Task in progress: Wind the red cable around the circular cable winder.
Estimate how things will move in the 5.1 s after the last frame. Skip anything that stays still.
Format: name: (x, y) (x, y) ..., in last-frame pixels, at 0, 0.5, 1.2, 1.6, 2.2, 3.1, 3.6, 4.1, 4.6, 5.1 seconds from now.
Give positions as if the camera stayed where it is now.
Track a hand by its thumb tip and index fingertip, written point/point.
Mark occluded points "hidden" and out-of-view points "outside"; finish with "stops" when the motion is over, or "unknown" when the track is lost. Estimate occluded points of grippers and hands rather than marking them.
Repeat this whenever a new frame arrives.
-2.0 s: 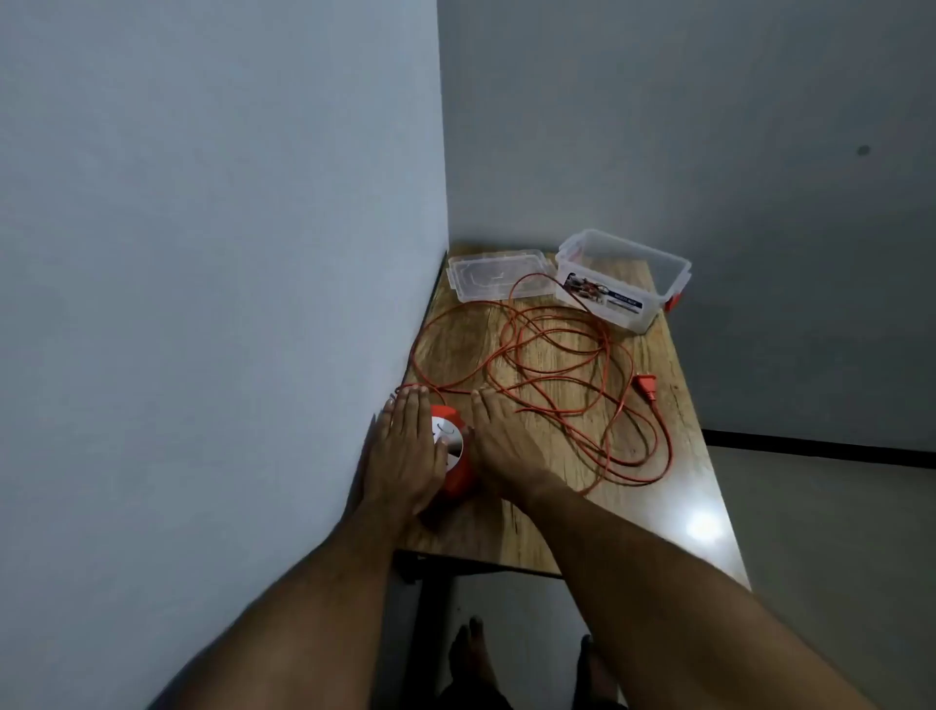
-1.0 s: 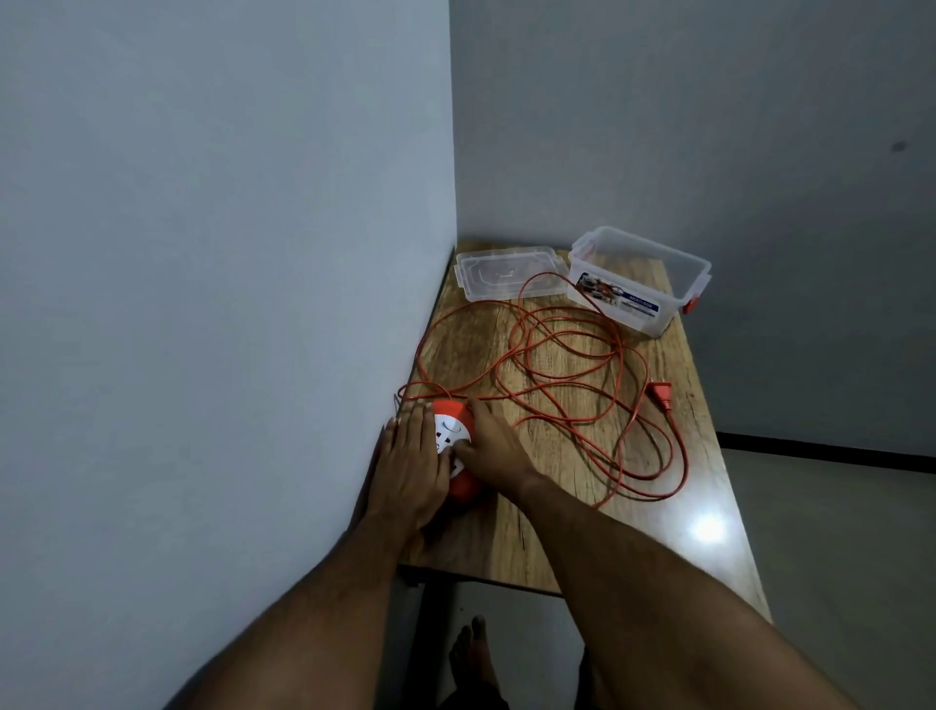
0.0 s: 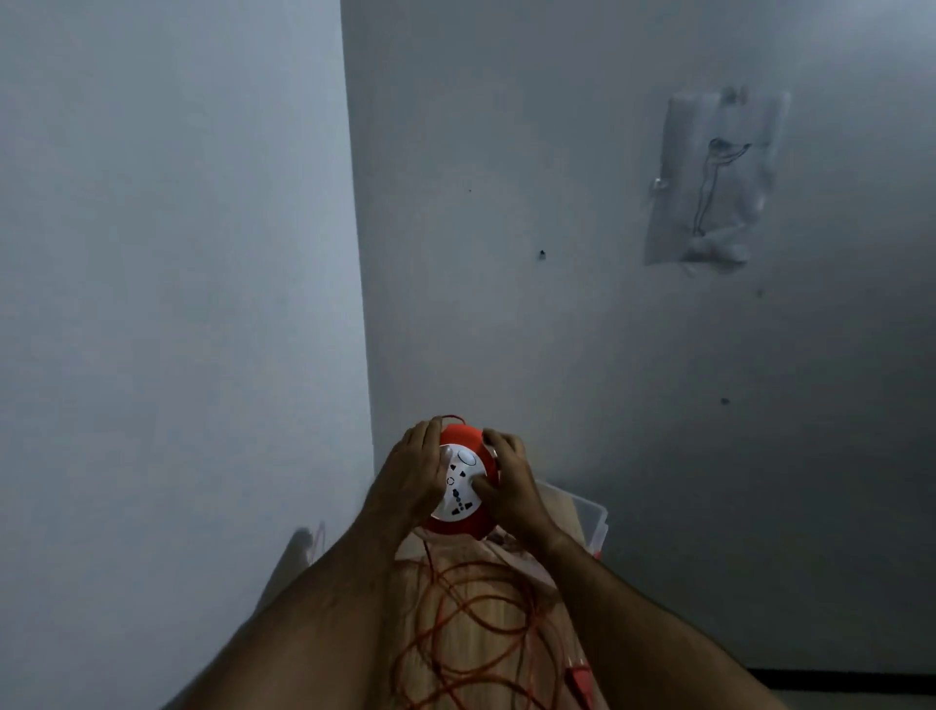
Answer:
red and white circular cable winder: (458, 482) (502, 460) (472, 473) (462, 480) (469, 491) (467, 497) (473, 491) (473, 511) (463, 537) (471, 538)
red cable with plug: (475, 622) (491, 585) (473, 592) (460, 596) (465, 592) (469, 594) (470, 592) (463, 609) (477, 690) (474, 690)
left hand: (447, 447)/(441, 424) (516, 421)/(503, 419) (494, 433)/(485, 435) (478, 436)/(472, 440) (489, 449)/(478, 454) (484, 455)/(472, 464) (492, 449)/(480, 460) (493, 469)/(478, 474) (486, 490)/(464, 502) (492, 495)/(476, 506)
right hand: (479, 478)/(482, 435) (534, 453)/(535, 410) (454, 502)/(463, 453) (444, 542)/(458, 469) (458, 481)/(480, 472) (481, 535)/(452, 506) (461, 510)/(468, 472) (478, 496)/(494, 506) (481, 567)/(453, 550) (458, 551)/(471, 514)

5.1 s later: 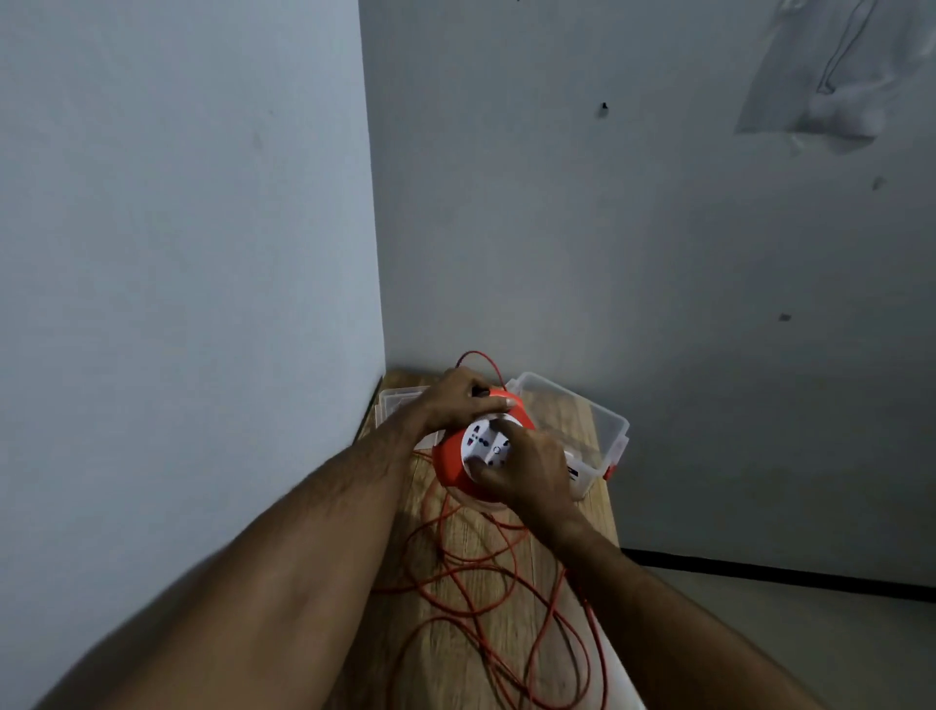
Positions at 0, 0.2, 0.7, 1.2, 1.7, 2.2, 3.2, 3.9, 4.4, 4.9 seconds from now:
red cable with plug: (475, 586) (471, 584) (471, 585) (470, 583) (460, 576) stops
right hand: (469, 459)/(486, 421) (474, 434)/(508, 438) (485, 504)/(464, 444) (465, 467)/(474, 430) (492, 429)/(518, 452) (462, 475)/(487, 416) (488, 436)/(494, 421) (472, 481)/(478, 432) (491, 428)/(514, 446) (470, 490)/(471, 426)

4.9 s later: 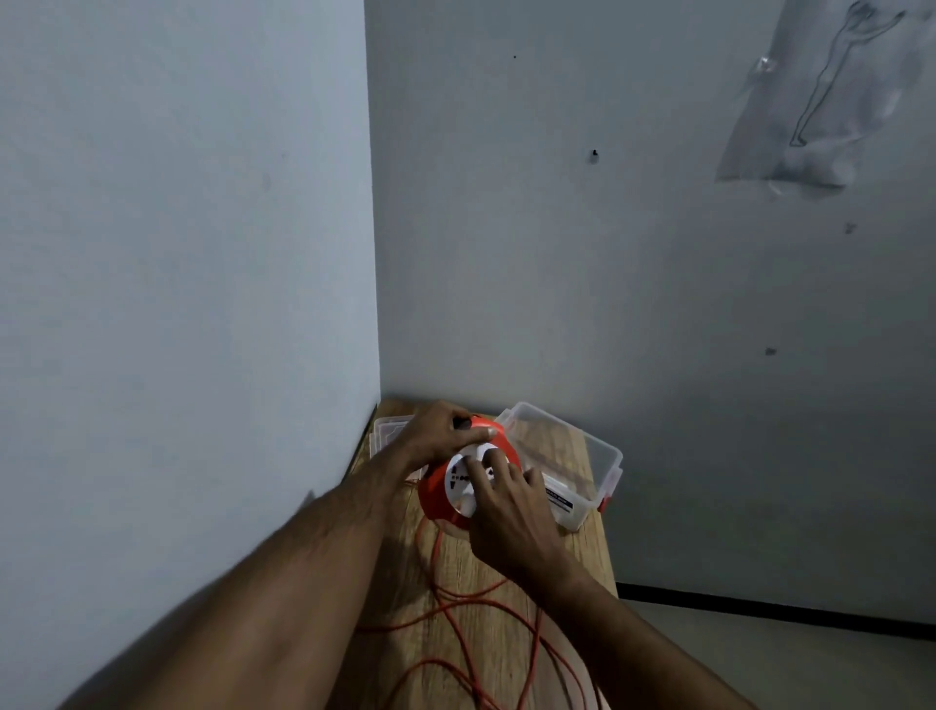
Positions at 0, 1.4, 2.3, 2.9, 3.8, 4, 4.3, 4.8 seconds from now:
red and white circular cable winder: (468, 476) (470, 484) (475, 483) (471, 480) (468, 490) (474, 484) (477, 492) (465, 495)
left hand: (494, 429)/(483, 429) (494, 439)/(481, 436) (503, 438)/(484, 449) (493, 432)/(484, 426) (494, 444)/(479, 454) (496, 440)/(486, 437) (501, 444)/(492, 441) (484, 449)/(475, 448)
right hand: (465, 522)/(466, 456) (470, 543)/(452, 490) (461, 475)/(495, 460) (469, 487)/(484, 463) (462, 531)/(460, 472) (458, 494)/(480, 463) (471, 472)/(496, 486) (463, 541)/(444, 497)

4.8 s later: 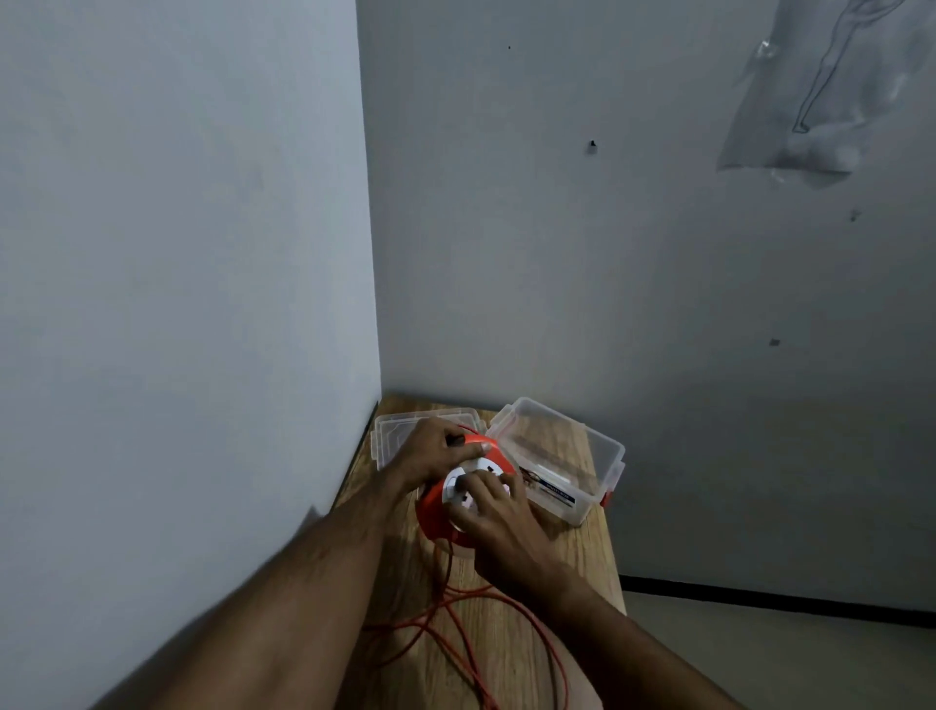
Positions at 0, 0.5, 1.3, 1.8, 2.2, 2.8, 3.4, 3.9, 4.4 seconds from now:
red and white circular cable winder: (467, 492) (465, 517) (464, 516) (441, 519) (434, 521) (441, 518) (433, 521) (428, 538) (443, 529)
red cable with plug: (448, 606) (455, 625) (448, 623) (437, 625) (433, 623) (439, 623) (441, 623) (455, 658) (456, 653)
left hand: (485, 446)/(476, 444) (493, 468)/(476, 478) (484, 470)/(472, 475) (465, 473)/(453, 485) (461, 475)/(445, 490) (466, 472)/(449, 477) (457, 474)/(441, 486) (457, 491)/(442, 501) (477, 487)/(463, 477)
right hand: (465, 538)/(445, 495) (466, 559)/(448, 508) (457, 500)/(486, 516) (420, 561)/(440, 489) (421, 543)/(433, 493) (431, 493)/(461, 516) (417, 575)/(417, 516) (441, 594)/(412, 549) (427, 558)/(436, 507)

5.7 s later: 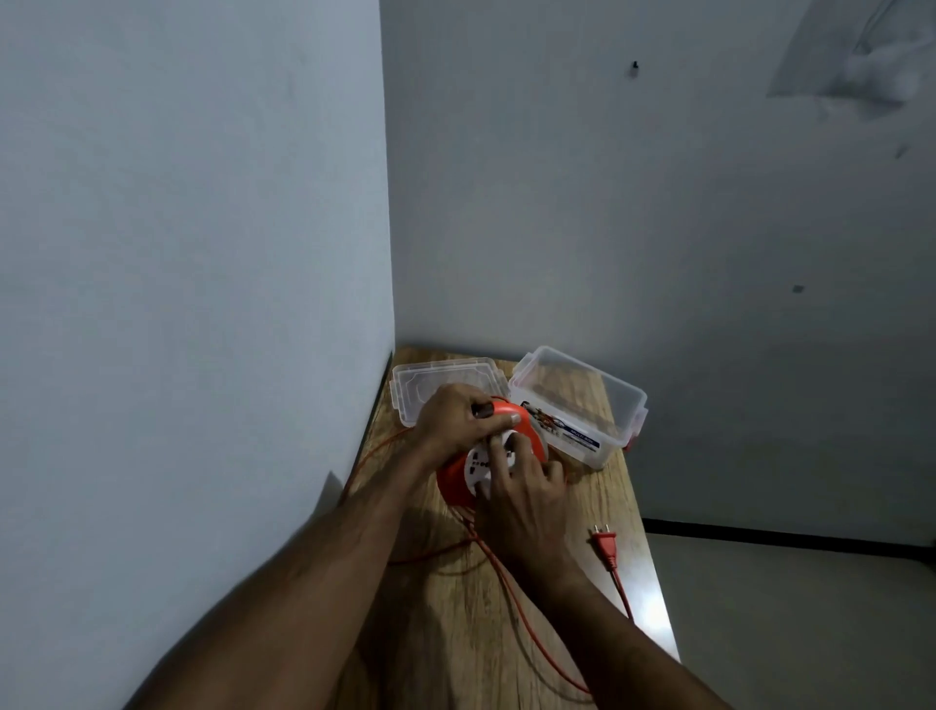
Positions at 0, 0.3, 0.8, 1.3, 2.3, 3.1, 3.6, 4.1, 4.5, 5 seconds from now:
red cable with plug: (490, 559) (489, 554) (484, 546) (481, 545) (478, 540) (478, 541) (480, 541) (484, 546) stops
left hand: (519, 414)/(499, 419) (522, 419)/(496, 429) (525, 413)/(502, 416) (519, 415)/(501, 414) (523, 412)/(504, 406) (507, 404)/(492, 400) (519, 411)/(501, 420) (528, 412)/(511, 411) (522, 406)/(505, 403) (529, 417)/(513, 408)
right hand: (462, 499)/(497, 436) (468, 482)/(493, 438) (510, 428)/(507, 462) (492, 501)/(475, 465) (481, 454)/(518, 444) (494, 494)/(479, 461) (480, 488)/(495, 434) (511, 436)/(513, 467) (509, 445)/(520, 447) (488, 501)/(480, 458)

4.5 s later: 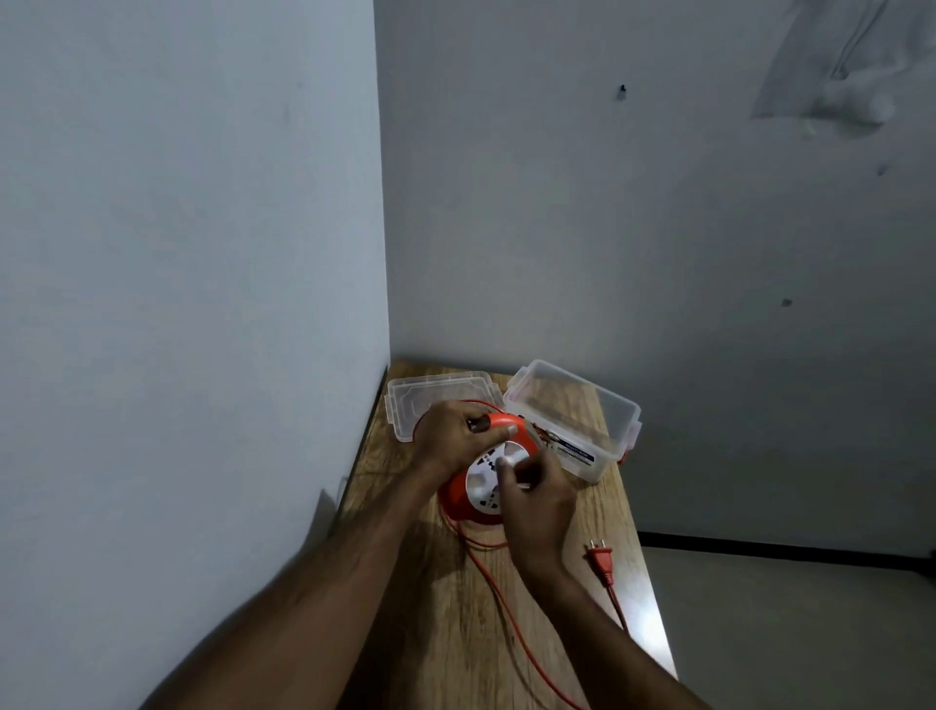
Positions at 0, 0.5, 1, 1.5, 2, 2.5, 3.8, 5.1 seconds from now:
left hand: (515, 422)/(499, 418) (523, 432)/(506, 423) (521, 423)/(502, 413) (515, 428)/(498, 418) (521, 435)/(505, 425) (526, 439)/(508, 435) (514, 435)/(501, 432) (515, 432)/(502, 445)
right hand: (502, 460)/(514, 463) (482, 517)/(474, 474) (485, 464)/(521, 458) (501, 464)/(522, 471) (492, 524)/(473, 479) (473, 528)/(479, 469) (488, 521)/(479, 466) (503, 521)/(477, 472)

